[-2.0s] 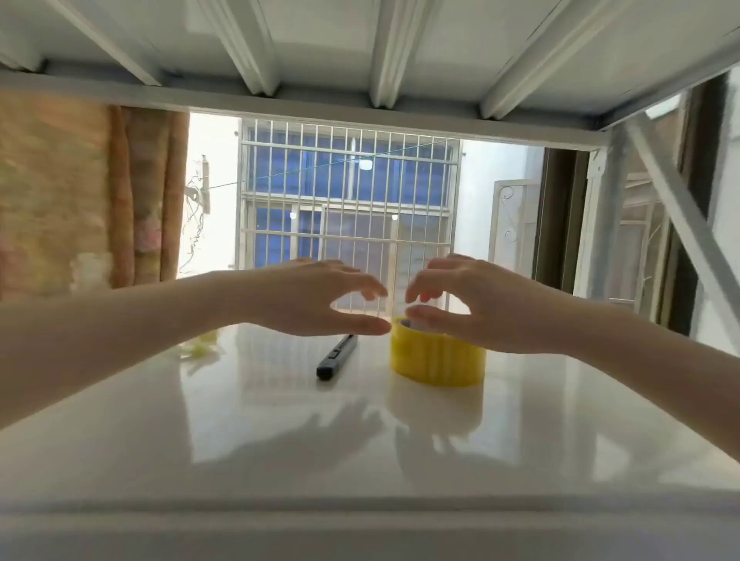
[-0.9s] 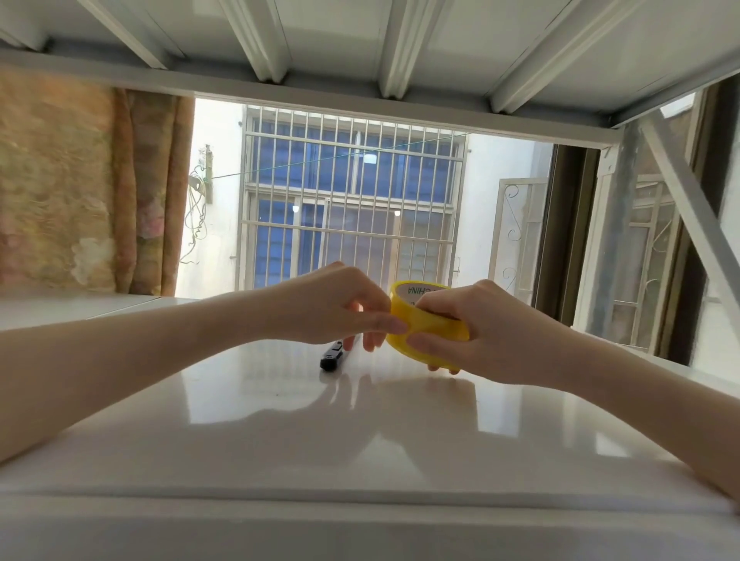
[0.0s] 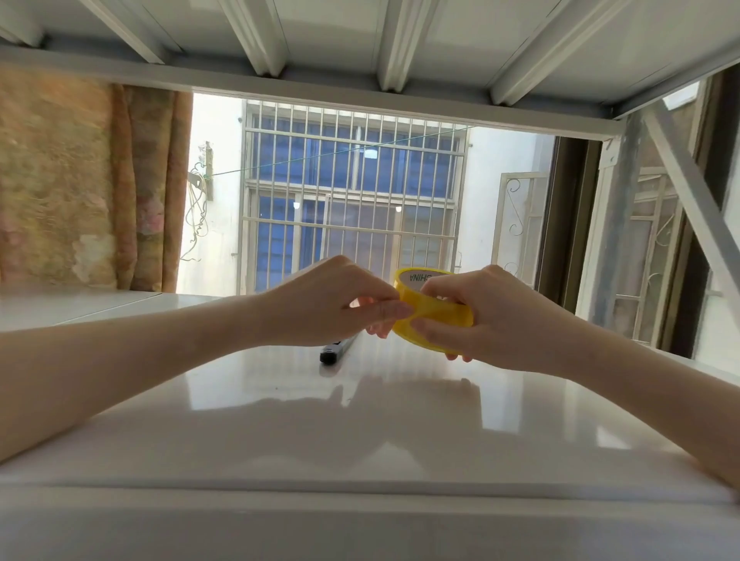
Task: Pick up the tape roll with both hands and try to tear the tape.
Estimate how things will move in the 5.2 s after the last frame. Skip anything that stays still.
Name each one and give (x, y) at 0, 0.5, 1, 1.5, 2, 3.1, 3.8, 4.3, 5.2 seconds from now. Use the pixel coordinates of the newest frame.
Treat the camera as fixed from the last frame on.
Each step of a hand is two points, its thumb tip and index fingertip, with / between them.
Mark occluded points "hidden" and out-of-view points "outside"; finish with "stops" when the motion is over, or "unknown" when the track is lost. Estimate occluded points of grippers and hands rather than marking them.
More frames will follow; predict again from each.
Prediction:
yellow tape roll: (432, 310) (433, 317) (440, 306) (443, 305) (441, 308) (439, 321) (442, 322) (445, 325) (448, 335)
left hand: (414, 300)/(398, 330) (415, 297)/(395, 330) (418, 288)/(400, 311) (398, 302)/(403, 308) (409, 295)/(395, 275) (397, 303)/(387, 316) (384, 300)/(364, 300) (397, 321)/(407, 311) (384, 326)/(387, 336)
right hand: (408, 322)/(409, 313) (400, 311)/(406, 323) (404, 306)/(403, 294) (410, 307)/(409, 286) (407, 313)/(406, 292) (406, 314)/(417, 322) (404, 309)/(416, 303) (404, 318)/(414, 302) (407, 327)/(432, 335)

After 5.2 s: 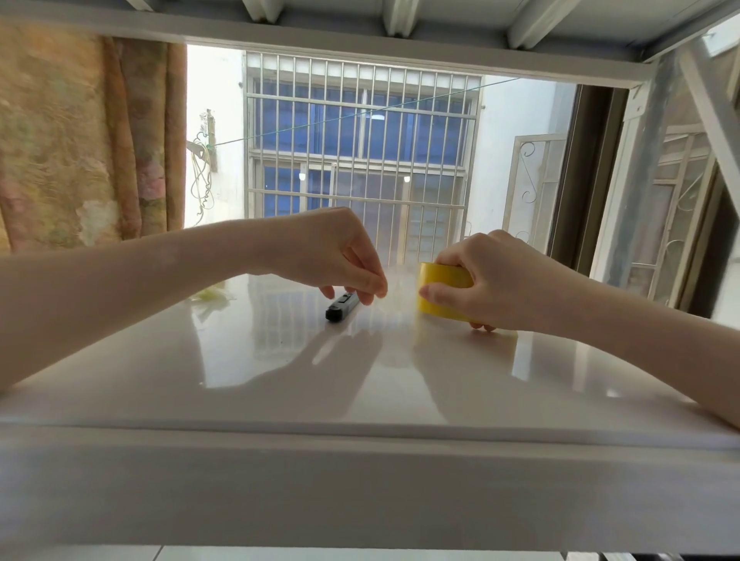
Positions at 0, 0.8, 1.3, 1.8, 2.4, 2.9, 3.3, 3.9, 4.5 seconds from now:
yellow tape roll: (457, 293) (463, 299) (464, 299) (464, 298) (470, 297) (475, 298) (469, 297) (469, 266) (461, 238)
left hand: (391, 284)/(394, 294) (404, 284)/(383, 292) (398, 288)/(395, 292) (394, 285)/(391, 298) (387, 282)/(383, 292) (388, 271)/(375, 290) (387, 266)/(378, 282) (381, 270)/(390, 255) (412, 307)/(394, 286)
right hand: (415, 285)/(440, 293) (421, 289)/(418, 257) (435, 299)/(409, 245) (430, 297)/(419, 257) (426, 289)/(442, 246) (441, 292)/(439, 250) (469, 332)/(446, 250) (460, 286)/(466, 202) (442, 248)/(473, 155)

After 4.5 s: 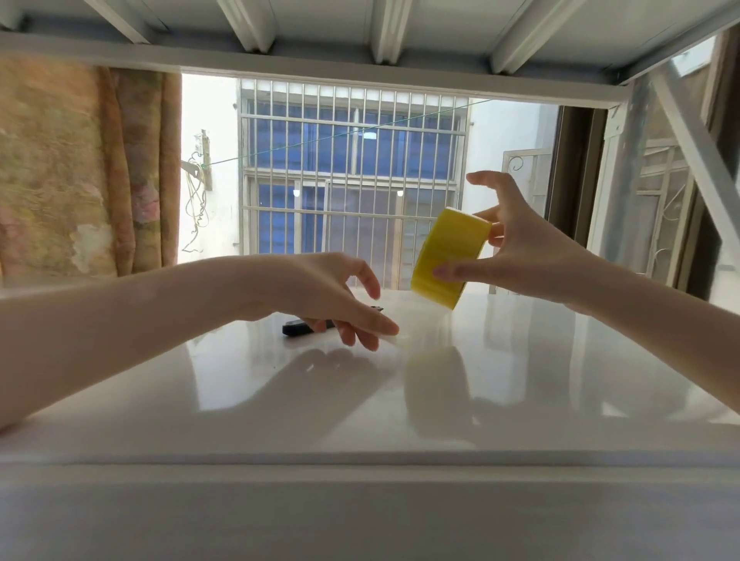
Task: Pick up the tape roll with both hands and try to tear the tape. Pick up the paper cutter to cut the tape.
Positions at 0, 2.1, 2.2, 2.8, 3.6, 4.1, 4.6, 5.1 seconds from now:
yellow tape roll: (450, 258) (426, 282) (426, 282) (428, 282) (417, 294) (422, 290) (428, 286) (429, 281)
black paper cutter: (327, 323) (327, 323) (327, 323) (325, 311) (397, 240) (421, 225) (434, 221) (446, 218)
right hand: (432, 268)/(459, 177) (424, 307)/(421, 236) (422, 309)/(421, 236) (425, 305)/(423, 236) (400, 257)/(388, 218) (413, 245)/(408, 235) (435, 244)/(435, 242) (453, 232)/(438, 236)

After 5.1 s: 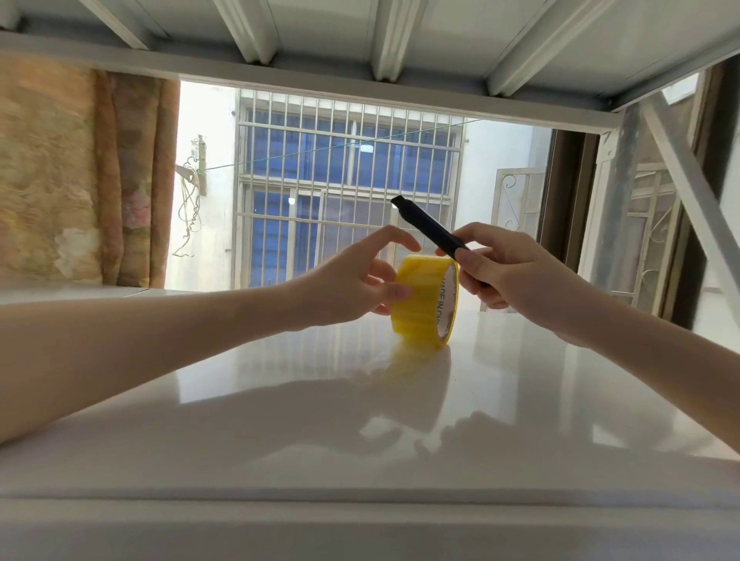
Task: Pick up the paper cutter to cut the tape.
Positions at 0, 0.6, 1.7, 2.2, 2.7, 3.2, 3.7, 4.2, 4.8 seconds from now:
yellow tape roll: (424, 301) (421, 302) (424, 307) (428, 308) (434, 309) (442, 310) (445, 308) (381, 289) (349, 308)
black paper cutter: (444, 239) (484, 291) (442, 337) (451, 337) (467, 341) (494, 347) (502, 337) (475, 316) (448, 313)
left hand: (413, 290)/(424, 251) (404, 279)/(410, 278) (401, 359)/(422, 284) (401, 359)/(420, 288) (404, 361)/(421, 285) (401, 362)/(423, 288) (412, 323)/(421, 285) (384, 275)/(388, 251) (371, 286)/(392, 261)
right hand: (450, 252)/(435, 255) (493, 295)/(493, 319) (435, 321)/(400, 313) (444, 312)/(407, 315) (459, 316)/(423, 315) (483, 319)/(435, 315) (499, 318)/(455, 313) (476, 308)/(424, 287) (449, 310)/(426, 307)

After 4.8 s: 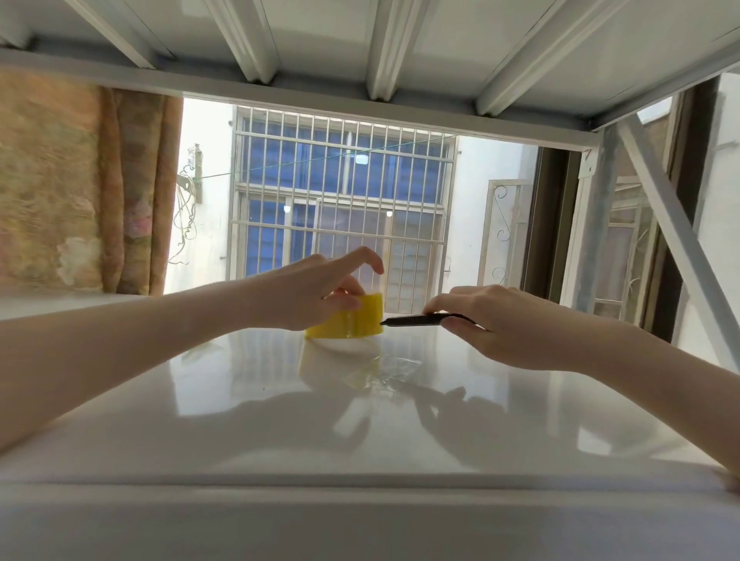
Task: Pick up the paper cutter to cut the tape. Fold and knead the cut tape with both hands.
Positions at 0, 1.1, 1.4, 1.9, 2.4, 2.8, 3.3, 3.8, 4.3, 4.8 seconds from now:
black paper cutter: (437, 319) (435, 343) stops
clear piece of tape: (392, 371) (392, 371) (394, 375) (394, 376) (392, 375) (393, 375) (406, 374) (408, 372) (416, 364) (412, 357)
left hand: (365, 294)/(385, 270) (391, 349)/(400, 347) (395, 347)/(396, 344) (401, 341)/(396, 341) (399, 346)/(395, 345) (415, 342)/(422, 341) (428, 354)/(431, 358) (429, 356)/(428, 358) (422, 349)/(421, 357) (414, 342)/(415, 353)
right hand: (438, 316)/(417, 314) (435, 344)/(421, 339) (406, 349)/(398, 350) (399, 350)/(393, 353) (410, 345)/(394, 353) (431, 339)/(410, 352) (441, 333)/(421, 339) (443, 336)/(423, 342) (436, 342)/(419, 350) (425, 347)/(414, 356)

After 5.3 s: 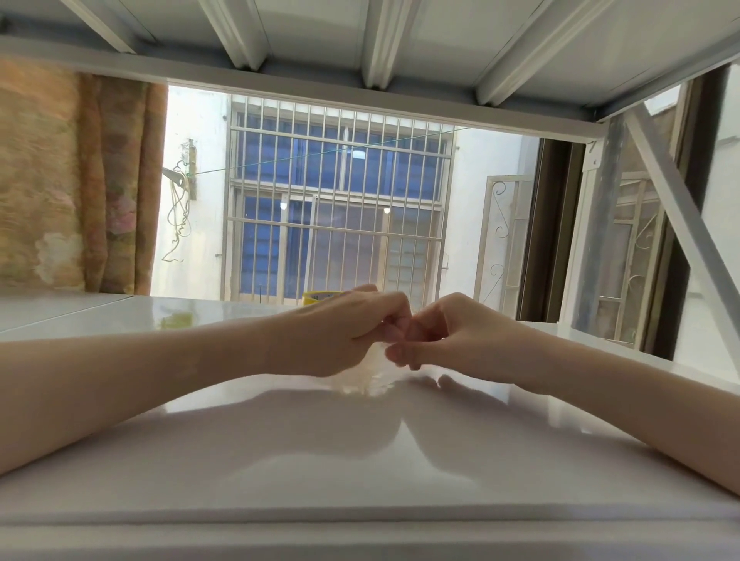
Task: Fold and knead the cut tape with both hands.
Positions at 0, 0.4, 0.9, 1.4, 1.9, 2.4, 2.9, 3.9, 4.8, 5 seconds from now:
clear piece of tape: (370, 368) (372, 363) (419, 286) (412, 306) (408, 289) (407, 287) (416, 303) (421, 316) (409, 325) (412, 329)
left hand: (393, 320)/(396, 338) (396, 349)/(407, 338) (399, 287)/(408, 269) (409, 270)/(410, 274) (402, 260)/(405, 273) (396, 262)/(385, 276) (406, 316)/(419, 245) (406, 292)/(414, 279) (406, 281)/(413, 291) (415, 303)/(414, 310)
right hand: (383, 354)/(402, 371) (382, 331)/(395, 343) (437, 261)/(440, 280) (418, 285)/(424, 290) (420, 281)/(413, 284) (427, 278)/(423, 279) (421, 271)/(409, 267) (412, 294)/(410, 287) (415, 309)/(405, 295) (410, 309)/(407, 292)

